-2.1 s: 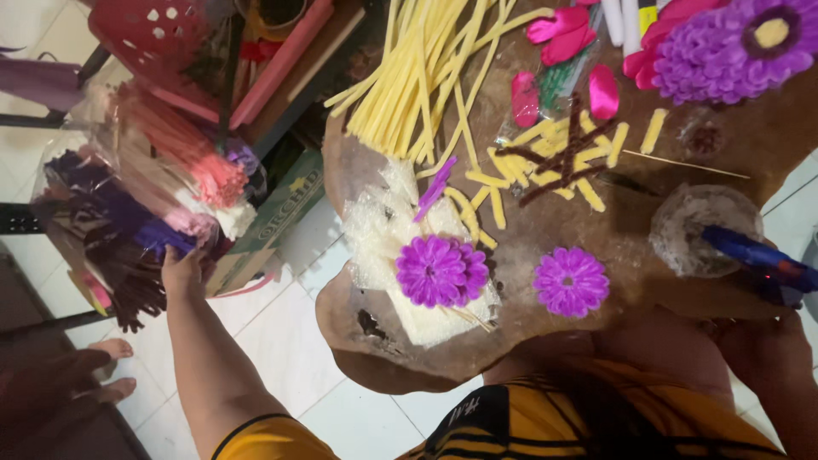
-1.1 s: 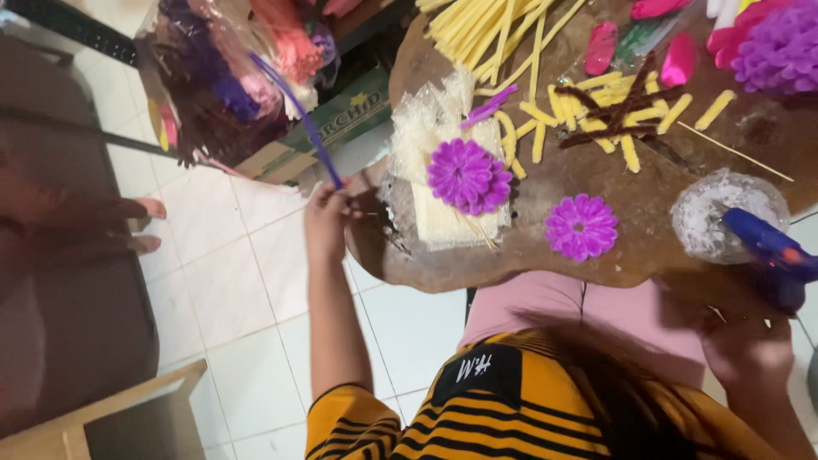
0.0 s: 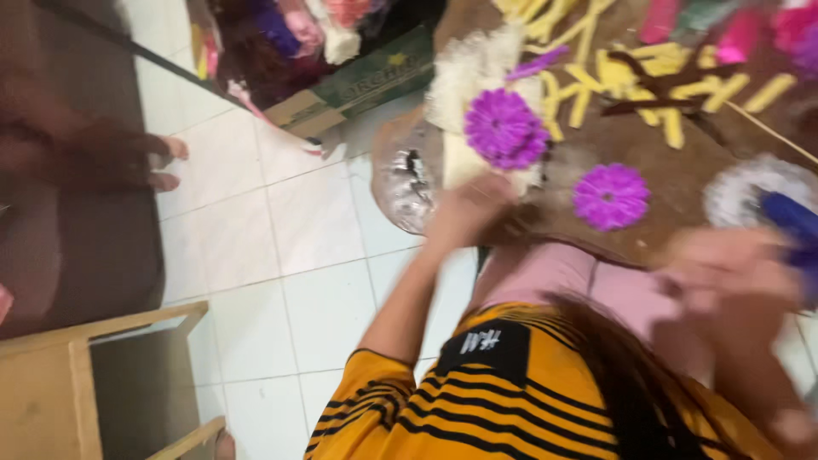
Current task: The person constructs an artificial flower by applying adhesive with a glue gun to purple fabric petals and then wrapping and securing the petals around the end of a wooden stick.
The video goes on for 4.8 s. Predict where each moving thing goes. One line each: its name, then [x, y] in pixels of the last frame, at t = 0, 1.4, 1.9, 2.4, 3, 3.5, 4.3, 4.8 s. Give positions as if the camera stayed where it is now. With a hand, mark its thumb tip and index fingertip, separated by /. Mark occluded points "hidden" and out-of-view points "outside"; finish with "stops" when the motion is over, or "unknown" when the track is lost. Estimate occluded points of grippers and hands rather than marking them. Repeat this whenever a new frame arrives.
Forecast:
bunch of dark purple pipe cleaners: hidden hidden hidden hidden [746, 209] [704, 194] [606, 201] [640, 119]
single dark purple pipe cleaner: hidden hidden [307, 66] [358, 254] [701, 262] [669, 197] hidden hidden
left hand: [503, 200]/[497, 186] [307, 66]/[302, 69] [338, 131]/[333, 136] [260, 295]/[276, 293] [717, 136]/[705, 144] [642, 94]/[643, 98] [613, 208]/[639, 216] [599, 140]/[602, 123]

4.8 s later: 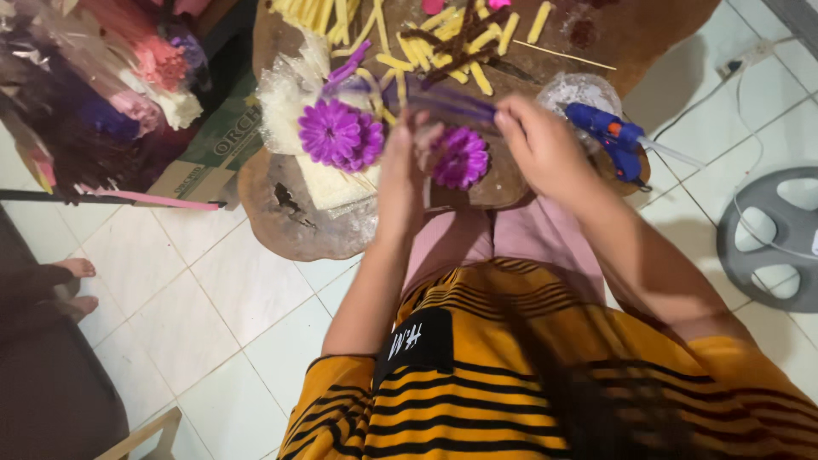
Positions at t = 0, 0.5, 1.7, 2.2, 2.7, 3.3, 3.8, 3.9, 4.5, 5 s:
bunch of dark purple pipe cleaners: [428, 100] [401, 64] [414, 67] stops
single dark purple pipe cleaner: hidden hidden [528, 168] [507, 205] [549, 211] [573, 235] [600, 220] [596, 205] [540, 208] [546, 215]
thin wooden stick: [564, 55] [564, 55] [564, 55] [564, 55] [564, 55] [564, 55] [581, 38] [578, 46] [576, 170] [593, 154]
left hand: [404, 131]/[412, 110] [414, 185]/[423, 176] [440, 166]/[438, 141] [474, 186]/[471, 171] [446, 153]/[443, 151] [527, 46]/[525, 39] [512, 64]/[512, 64] [512, 90]/[506, 97] [511, 210]/[509, 196] [519, 214]/[525, 217]
right hand: [498, 123]/[493, 119] [480, 83]/[479, 75] [609, 223]/[610, 218] [557, 233]/[536, 212] [558, 222]/[543, 216] [581, 234]/[572, 251] [596, 227]/[584, 227] [595, 210]/[579, 212] [524, 202]/[515, 189] [528, 213]/[519, 203]

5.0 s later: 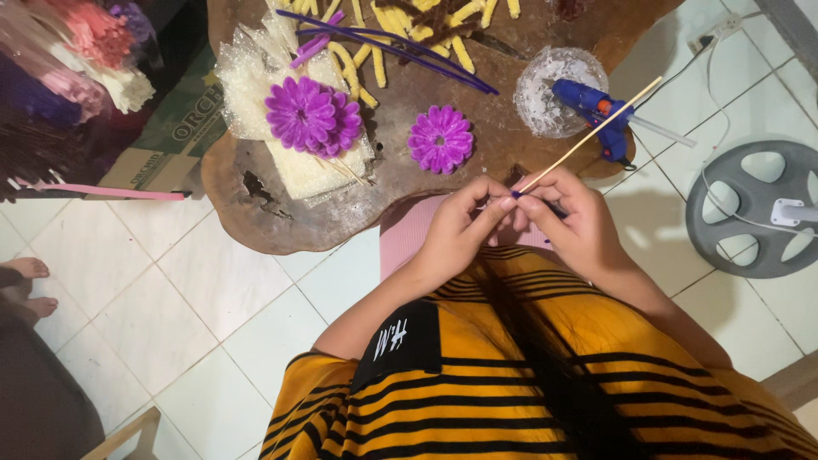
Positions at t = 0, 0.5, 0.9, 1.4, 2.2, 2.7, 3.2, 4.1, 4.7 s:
single dark purple pipe cleaner: [539, 201] [546, 215] [567, 242] [558, 262] [537, 250] [527, 243] [511, 240] [498, 226] [489, 228]
thin wooden stick: [588, 135] [585, 147] [585, 278] [572, 212] [560, 218] [540, 221] [534, 213] [517, 218] [534, 225]
left hand: [512, 200]/[517, 203] [505, 205]/[513, 211] [507, 267]/[502, 273] [498, 235]/[498, 243] [490, 228]/[491, 244] [481, 231]/[478, 247] [469, 216]/[457, 231] [460, 228]/[467, 227] [456, 222]/[451, 235]
right hand: [521, 199]/[511, 189] [521, 215]/[520, 208] [549, 253]/[543, 251] [534, 267]/[523, 250] [539, 261]/[530, 244] [542, 255]/[532, 249] [530, 255]/[519, 245] [524, 243]/[519, 247] [513, 248]/[505, 250]

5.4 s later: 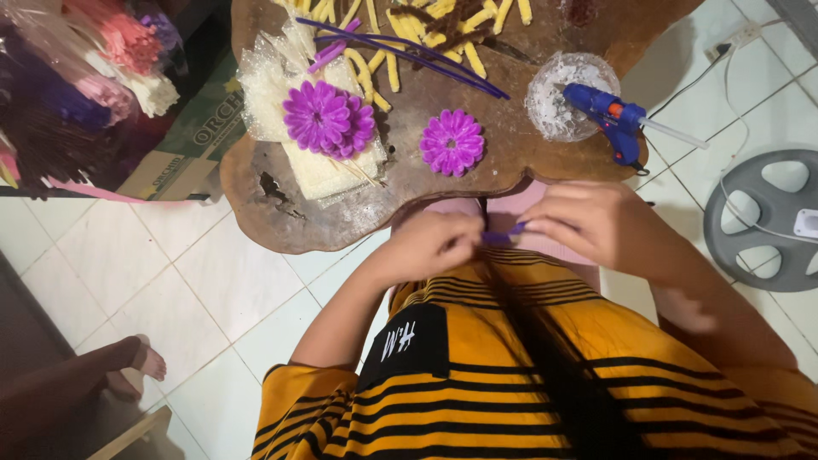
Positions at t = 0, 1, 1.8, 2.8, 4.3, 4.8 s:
single dark purple pipe cleaner: [505, 235] [526, 233] [527, 233] [516, 239] [500, 235] [510, 251]
thin wooden stick: [527, 240] [571, 211] [546, 234] [555, 263] [518, 232] [532, 260]
left hand: [472, 247]/[476, 247] [494, 238]/[491, 259] [513, 237]/[512, 254] [501, 254]/[504, 262] [479, 238]/[480, 246] [474, 246]/[482, 249]

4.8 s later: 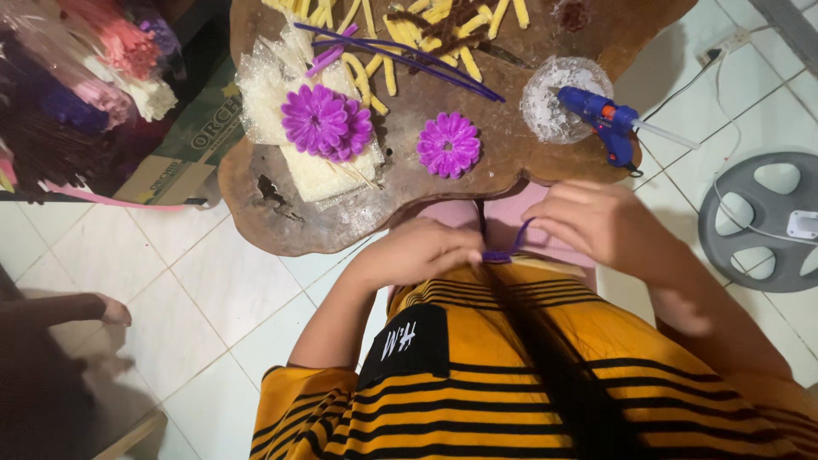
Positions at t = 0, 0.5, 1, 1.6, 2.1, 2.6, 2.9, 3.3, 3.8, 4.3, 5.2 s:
single dark purple pipe cleaner: [509, 252] [496, 226] [498, 200] [515, 249] [520, 244] [509, 194] [537, 239] [511, 220] [528, 203] [534, 221] [498, 236]
thin wooden stick: [530, 261] [511, 226] [520, 195] [535, 247] [541, 241] [525, 186] [548, 235] [524, 218] [539, 193] [545, 215] [508, 233]
left hand: [472, 247]/[481, 250] [461, 238]/[459, 240] [462, 221]/[456, 226] [469, 249]/[481, 252] [478, 253]/[477, 259] [472, 218]/[463, 232] [495, 254]/[498, 267] [466, 240]/[461, 233] [496, 237]/[505, 254] [500, 244]/[510, 256] [461, 248]/[460, 264]
right hand: [534, 228]/[523, 225] [531, 231]/[523, 228] [540, 232]/[524, 221] [544, 229]/[537, 217] [549, 232]/[544, 218] [550, 198]/[548, 193] [571, 221]/[570, 211] [557, 210]/[547, 206] [558, 186]/[568, 181] [566, 198]/[567, 193] [551, 235]/[534, 223]

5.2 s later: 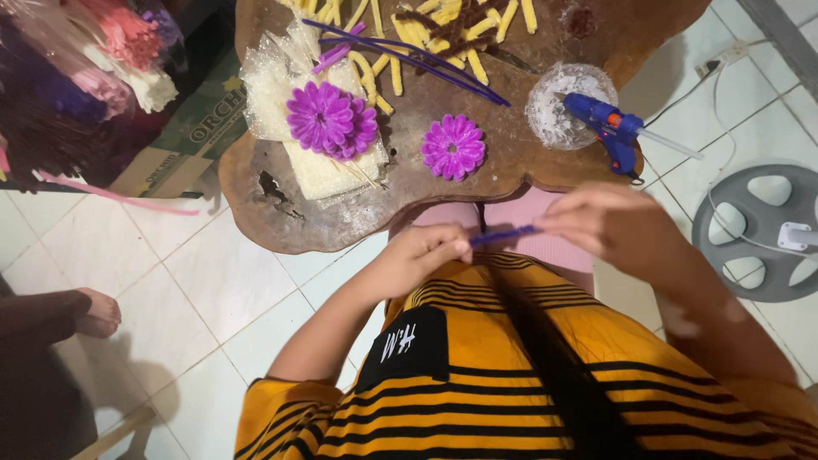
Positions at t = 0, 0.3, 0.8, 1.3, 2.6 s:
single dark purple pipe cleaner: [504, 235] [494, 268] [488, 227] [499, 225] [504, 222]
thin wooden stick: [514, 233] [501, 265] [494, 227] [505, 225] [509, 223]
left hand: [466, 246]/[464, 262] [459, 279]/[457, 300] [470, 238]/[461, 239] [478, 232]/[471, 228] [487, 227]/[476, 223]
right hand: [556, 236]/[539, 223] [553, 262]/[525, 247] [507, 231]/[506, 217] [521, 231]/[523, 222] [518, 234]/[522, 218]

